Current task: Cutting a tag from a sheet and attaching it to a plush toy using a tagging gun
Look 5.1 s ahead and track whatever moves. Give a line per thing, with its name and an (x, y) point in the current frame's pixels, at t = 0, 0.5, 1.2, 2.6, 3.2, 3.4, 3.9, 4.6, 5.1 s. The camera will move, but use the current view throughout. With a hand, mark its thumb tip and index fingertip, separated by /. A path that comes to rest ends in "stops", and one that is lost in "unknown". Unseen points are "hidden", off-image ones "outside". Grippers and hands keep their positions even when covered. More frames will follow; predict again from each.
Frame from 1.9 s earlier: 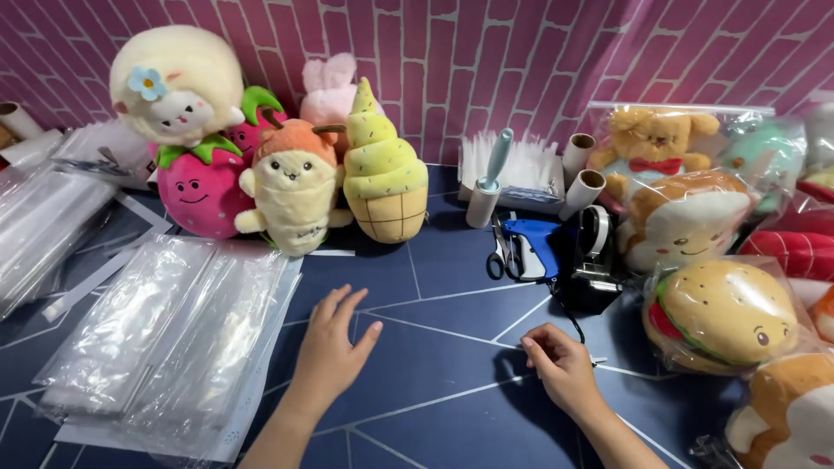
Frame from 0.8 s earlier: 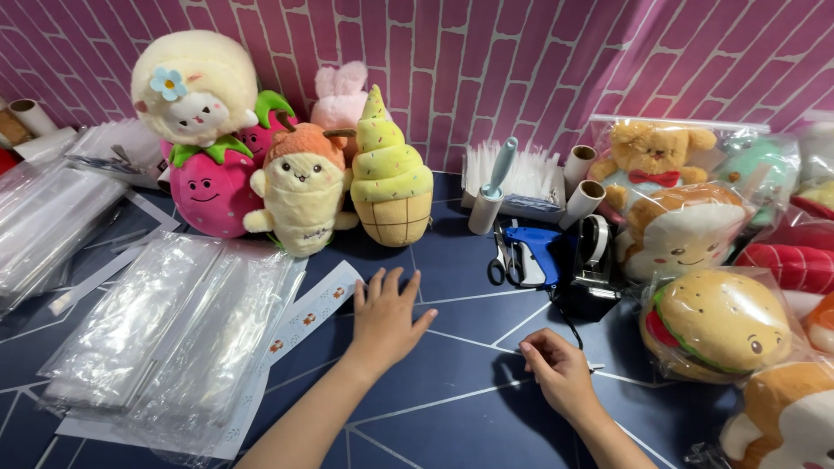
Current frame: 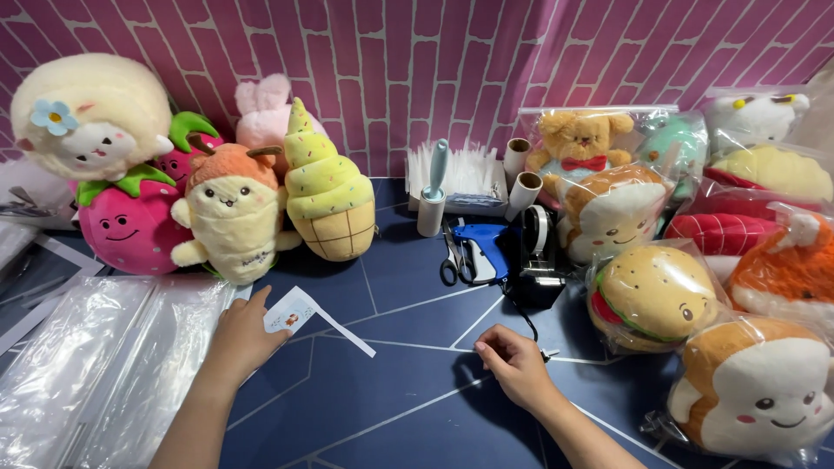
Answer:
printed dog tag sheet: (274, 334) (243, 341) (223, 346) (331, 203) (363, 222) (365, 221) stops
black-handled scissors: (453, 259) (453, 259) (447, 259) (463, 313) (428, 345) stops
left hand: (288, 331)/(267, 285) (257, 288)/(254, 285) (162, 294)/(167, 285) (365, 275)/(349, 231) (385, 292)/(375, 251) (387, 291)/(378, 252) (389, 292)/(381, 257) stops
right hand: (477, 344)/(481, 355) (468, 323)/(472, 335) (456, 282)/(471, 286) (473, 357)/(456, 336) (441, 381)/(437, 382) stops

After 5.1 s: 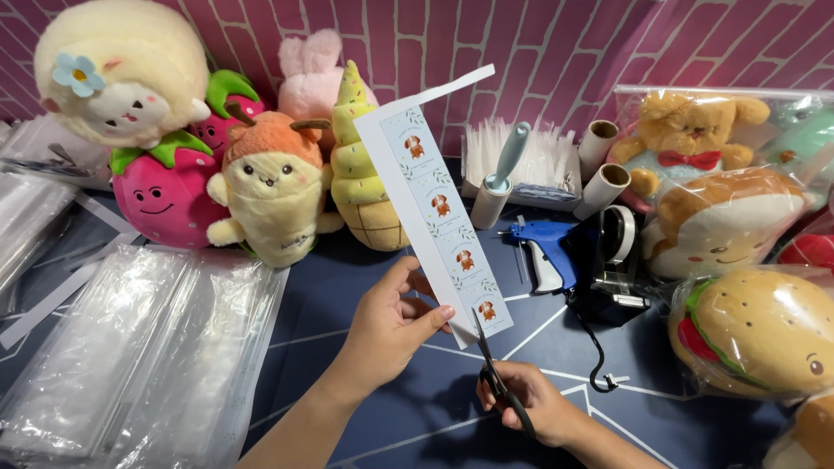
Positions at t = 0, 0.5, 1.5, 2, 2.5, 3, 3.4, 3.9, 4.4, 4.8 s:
right hand: (506, 415)/(492, 405) (505, 417)/(491, 404) (505, 414)/(494, 405) (504, 415)/(495, 404) (504, 416)/(494, 405) (504, 417)/(496, 406) (497, 414)/(493, 406) (493, 412)/(494, 407) (488, 408)/(492, 408) (483, 405)/(492, 409)

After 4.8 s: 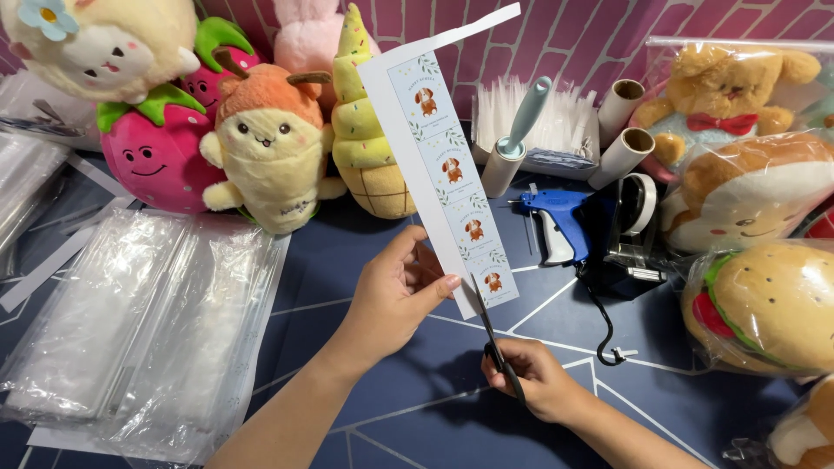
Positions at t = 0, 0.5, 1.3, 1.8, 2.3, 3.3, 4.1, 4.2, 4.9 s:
printed dog tag sheet: (447, 198) (447, 198) (464, 214) (476, 226) (473, 223) (473, 222) (475, 225) (451, 200) (504, 272)
black-handled scissors: (493, 340) (492, 341) (494, 339) (496, 341) (496, 340) (496, 340) (495, 338) (491, 351) (548, 362)
left hand: (458, 279)/(450, 249) (457, 281)/(449, 248) (468, 295)/(466, 264) (476, 304)/(478, 260) (475, 301)/(478, 256) (478, 301)/(479, 260) (470, 285)/(464, 269) (448, 269)/(447, 244) (465, 313)/(482, 291)
right hand: (489, 378)/(498, 381) (483, 376)/(497, 381) (496, 382)/(497, 381) (496, 377)/(493, 378) (493, 373)/(494, 377) (483, 366)/(495, 377) (492, 382)/(496, 378) (503, 412)/(495, 383) (580, 413)/(589, 383)

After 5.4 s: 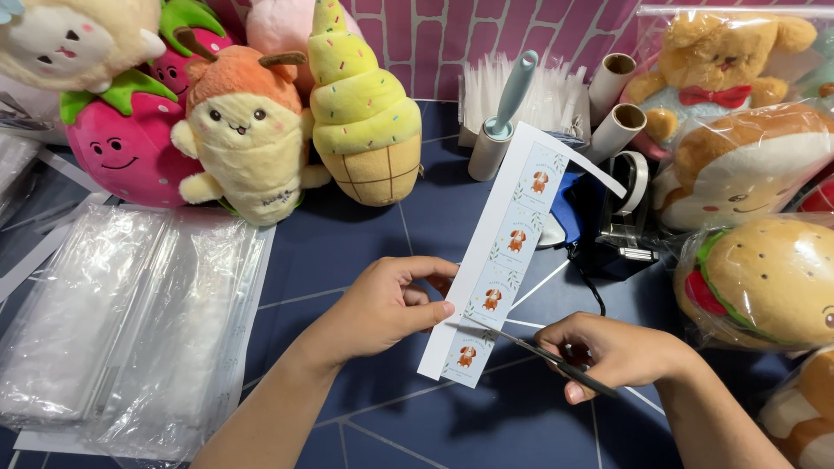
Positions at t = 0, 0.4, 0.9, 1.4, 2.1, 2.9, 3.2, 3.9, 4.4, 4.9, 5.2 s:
printed dog tag sheet: (493, 264) (496, 270) (496, 268) (496, 269) (493, 267) (489, 263) (489, 263) (493, 238) (504, 236) (420, 246) (330, 283)
black-handled scissors: (538, 352) (538, 355) (536, 353) (536, 353) (533, 351) (532, 350) (533, 350) (534, 348) (533, 355) (533, 333) (543, 294)
left hand: (454, 307)/(473, 283) (451, 310)/(470, 277) (452, 310)/(469, 274) (452, 310)/(467, 273) (450, 310)/(465, 272) (447, 306)/(463, 269) (447, 307)/(463, 270) (440, 307)/(458, 263) (444, 310)/(464, 266) (354, 302)/(374, 247) (278, 342)/(293, 296)
right hand: (565, 400)/(576, 371) (564, 404)/(578, 373) (564, 402)/(580, 372) (563, 401)/(583, 370) (556, 395)/(580, 370) (547, 389)/(581, 367) (547, 389)/(581, 367) (547, 386)/(580, 367) (555, 399)/(578, 371) (568, 359)/(574, 351) (558, 324)/(565, 314)

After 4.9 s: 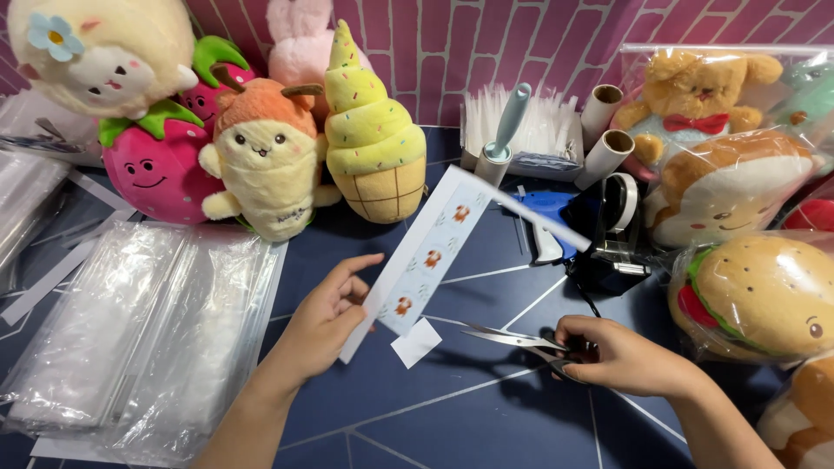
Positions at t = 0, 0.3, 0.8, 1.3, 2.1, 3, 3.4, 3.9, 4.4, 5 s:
printed dog tag sheet: (424, 258) (335, 297) (326, 314) (319, 322) (325, 321) (254, 336) (268, 343) (251, 333) (256, 307) (258, 306)
black-handled scissors: (532, 343) (541, 306) (527, 296) (515, 275) (506, 224) stops
left hand: (361, 310)/(381, 259) (288, 350)/(303, 306) (320, 373)/(302, 327) (316, 383)/(293, 339) (319, 381)/(292, 335) (251, 387)/(238, 352) (296, 387)/(235, 347) (335, 377)/(289, 327) (331, 348)/(278, 305) (334, 337)/(285, 296)
right hand: (566, 369)/(571, 361) (556, 336)/(563, 327) (534, 325)/(560, 340) (521, 317)/(533, 313) (478, 299)/(504, 253) (498, 336)/(501, 305) (496, 340)/(496, 312) (495, 342)/(494, 316) stops

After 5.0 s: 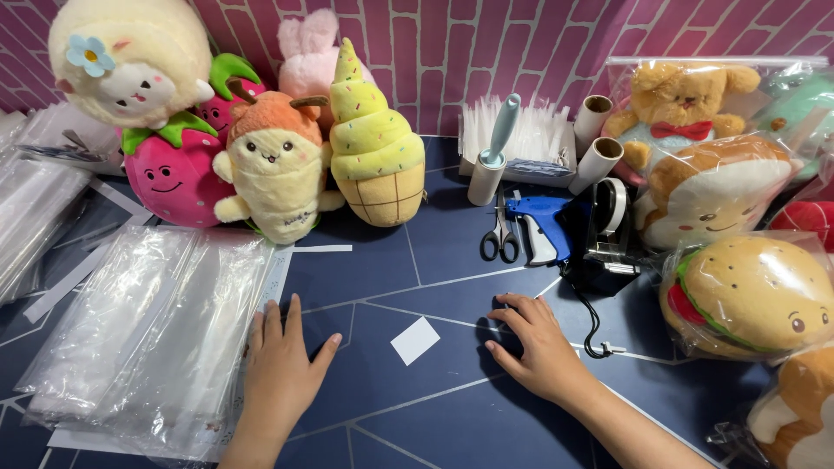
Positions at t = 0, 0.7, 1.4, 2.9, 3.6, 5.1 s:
small single dog tag: (414, 340) (423, 347) (408, 338) (404, 323) (426, 335) (431, 340)
blue tagging gun: (542, 219) (542, 219) (542, 219) (608, 336) (495, 348) (497, 355)
left hand: (336, 335)/(289, 297) (422, 362)/(417, 339) (401, 342)/(423, 330) (404, 318)/(419, 299) (419, 333)/(442, 329) (428, 341)/(446, 330)
right hand: (488, 344)/(488, 319) (488, 324)/(490, 307) (522, 270)/(529, 256) (552, 350)/(579, 333) (479, 361)/(450, 334) (480, 367)/(458, 353)

